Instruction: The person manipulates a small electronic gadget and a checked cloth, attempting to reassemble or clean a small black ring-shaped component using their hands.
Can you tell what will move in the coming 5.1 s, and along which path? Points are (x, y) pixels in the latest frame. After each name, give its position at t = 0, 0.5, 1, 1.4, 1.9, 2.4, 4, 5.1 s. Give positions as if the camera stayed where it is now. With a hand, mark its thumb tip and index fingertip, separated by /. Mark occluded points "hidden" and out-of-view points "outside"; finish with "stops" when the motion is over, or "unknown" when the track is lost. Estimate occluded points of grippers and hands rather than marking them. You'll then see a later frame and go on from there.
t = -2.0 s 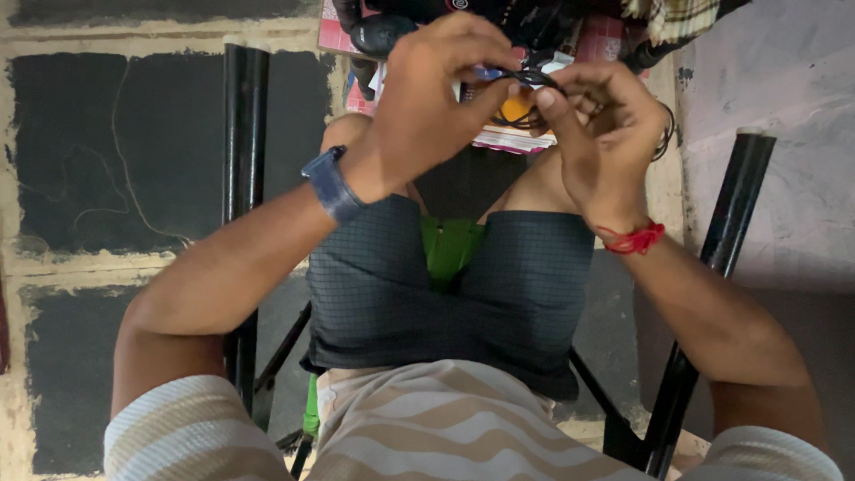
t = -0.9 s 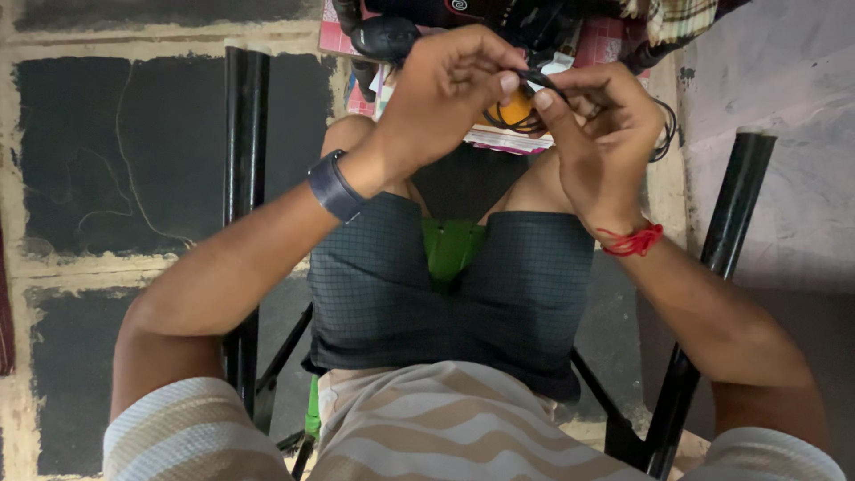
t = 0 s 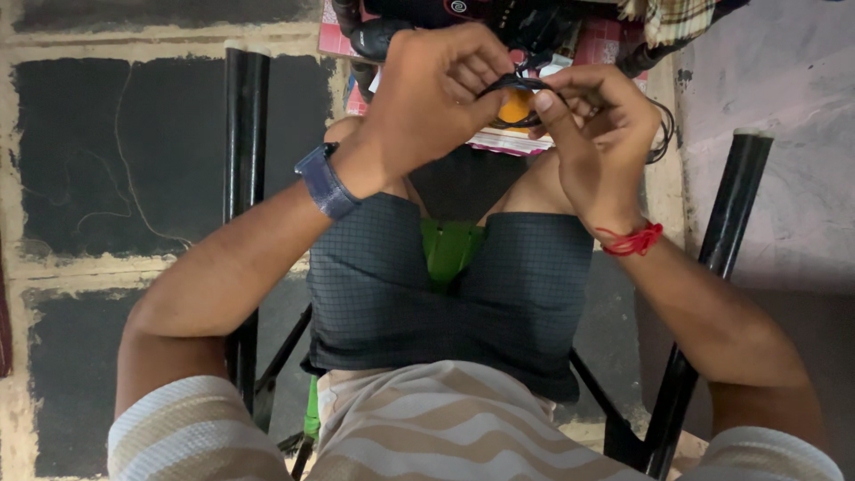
thin black coiled cable: (518, 98) (521, 97) (515, 100) (511, 105) (507, 82) (505, 85) hidden hidden
left hand: (511, 87)/(510, 68) (501, 82)/(518, 60) (488, 89)/(517, 70) (500, 98)/(513, 88) (502, 69)/(508, 66) (498, 67)/(505, 65) unknown
right hand: (540, 95)/(547, 81) (538, 93)/(547, 81) (536, 97)/(546, 81) (529, 100)/(539, 84) (547, 86)/(539, 70) (553, 74)/(540, 63) (512, 90)/(511, 93) (622, 96)/(620, 101)

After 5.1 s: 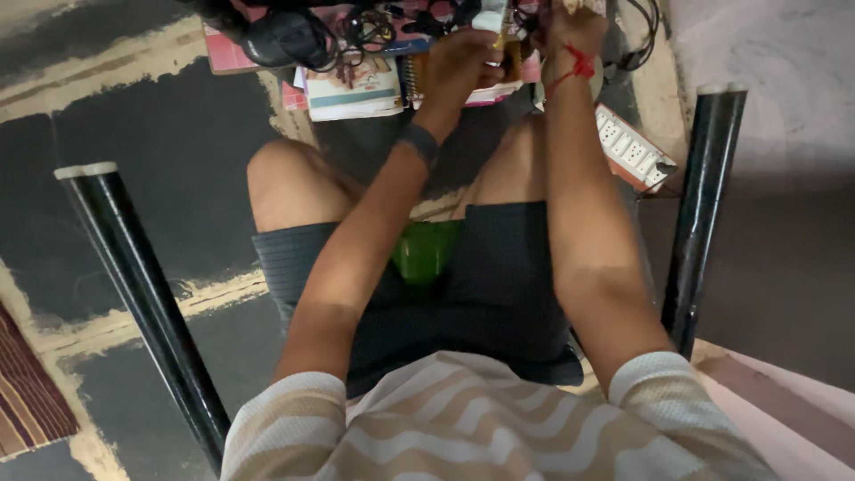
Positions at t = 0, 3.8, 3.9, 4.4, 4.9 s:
short black USB cable: hidden hidden (333, 63) (336, 249) (336, 258)
left hand: (486, 48)/(492, 42) outside (255, 11)/(273, 38) (311, 243)/(326, 233) (334, 268)/(321, 262)

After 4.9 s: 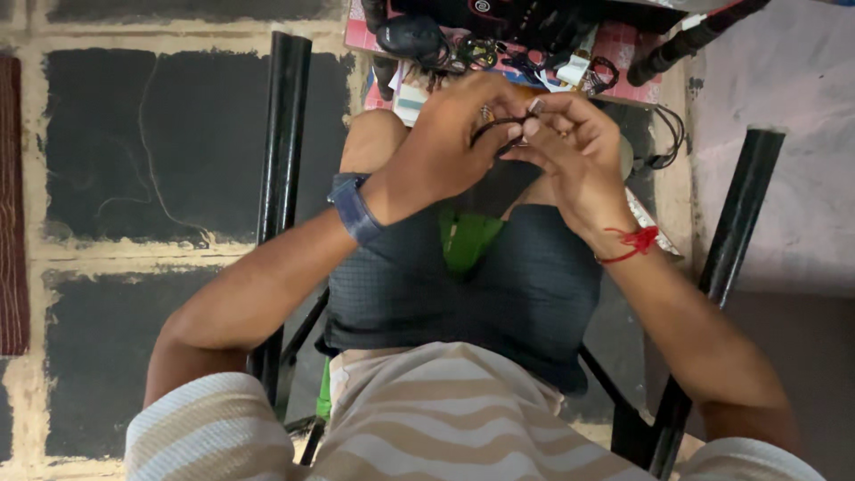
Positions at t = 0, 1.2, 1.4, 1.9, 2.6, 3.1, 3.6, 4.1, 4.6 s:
short black USB cable: (508, 126) (524, 103) (526, 112) (520, 118) (538, 125) (543, 104) (534, 114) (536, 74) (539, 52)
left hand: (513, 125)/(517, 105) (506, 98)/(519, 84) (512, 106)/(523, 88) (503, 106)/(511, 98) (510, 132)/(514, 119) (504, 100)/(510, 82) (516, 128)/(523, 94) (485, 68)/(500, 73) (454, 40)/(467, 41)
right hand: (531, 123)/(532, 109) (537, 112)/(542, 85) (521, 124)/(524, 86) (526, 134)/(517, 114) (561, 116)/(552, 105) (579, 89)/(574, 81) (558, 101)/(550, 92) (591, 81)/(578, 89) (641, 53)/(618, 95)

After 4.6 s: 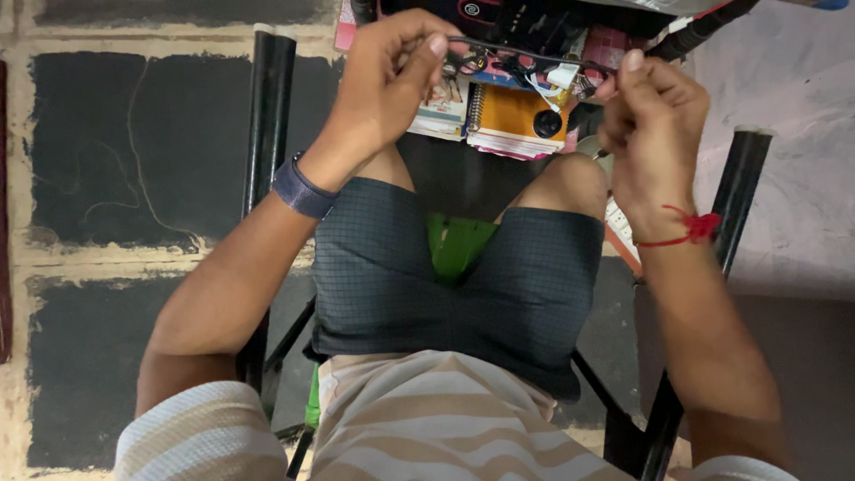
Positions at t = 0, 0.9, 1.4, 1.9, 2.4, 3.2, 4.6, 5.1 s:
short black USB cable: (532, 55) (515, 125) (512, 68) (520, 109) (523, 61) (544, 119) (512, 148) (513, 137)
left hand: (444, 43)/(458, 44) (506, 124)/(493, 127) (453, 51)/(462, 43) (499, 111)/(506, 111) (456, 50)/(466, 57) (504, 153)/(525, 136) (495, 154)/(497, 129) (479, 113)/(515, 98)
right hand: (636, 55)/(613, 98) (529, 125)/(523, 136) (575, 98)/(568, 113) (550, 117)/(543, 132) (577, 113)/(564, 105) (549, 125)/(564, 60) (529, 161)/(507, 135) (540, 161)/(507, 141)

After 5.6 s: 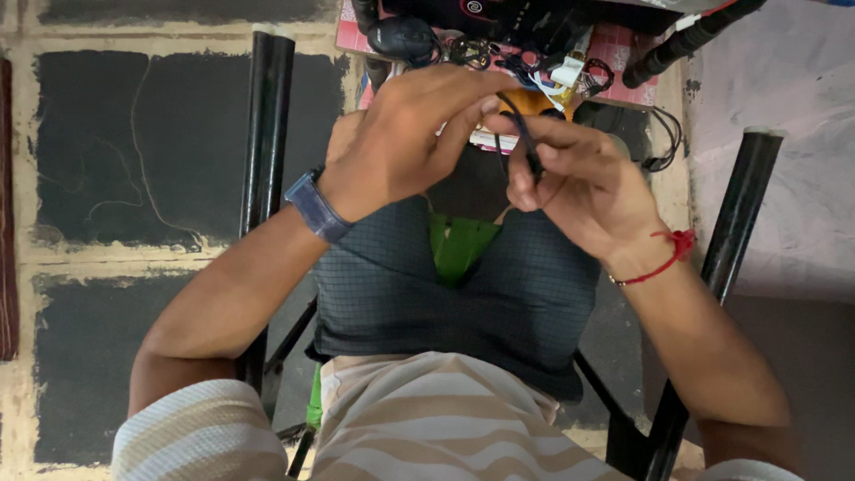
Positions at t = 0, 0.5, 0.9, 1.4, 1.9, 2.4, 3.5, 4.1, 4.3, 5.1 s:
short black USB cable: (521, 134) (526, 130) (531, 127) (550, 116) (539, 113) (522, 111) (524, 119) (507, 111) stops
left hand: (485, 103)/(509, 75) (496, 128)/(504, 121) (499, 138)/(506, 130) (492, 112)/(496, 84) (501, 111)/(517, 97) (491, 98)/(506, 97) (499, 114)/(518, 107) (489, 107)/(503, 83) (487, 112)/(500, 94) (489, 130)/(498, 124)
right hand: (549, 148)/(499, 125) (558, 133)/(506, 107) (562, 131)/(506, 109) (596, 120)/(540, 116) (595, 113)/(548, 111) (556, 128)/(518, 106) (552, 120)/(542, 111) (518, 129)/(522, 112) stops

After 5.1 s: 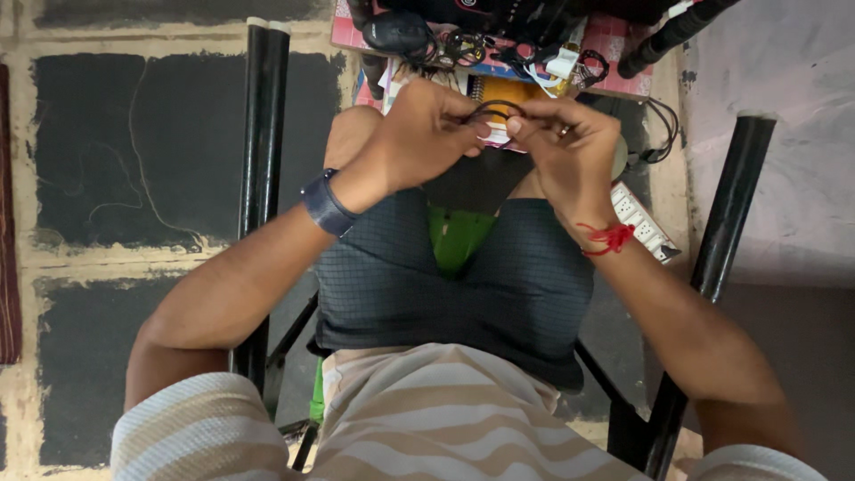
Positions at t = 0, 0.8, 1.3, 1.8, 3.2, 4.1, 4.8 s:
left hand: (485, 128)/(493, 123) (480, 110)/(508, 92) (473, 80)/(500, 84) (483, 84)/(499, 93) (479, 137)/(495, 123) (480, 119)/(487, 103) (479, 97)/(489, 98)
right hand: (511, 122)/(516, 108) (511, 133)/(522, 101) (511, 122)/(529, 95) (503, 129)/(521, 109) (496, 136)/(505, 126) (501, 130)/(507, 112) (512, 119)/(523, 92)

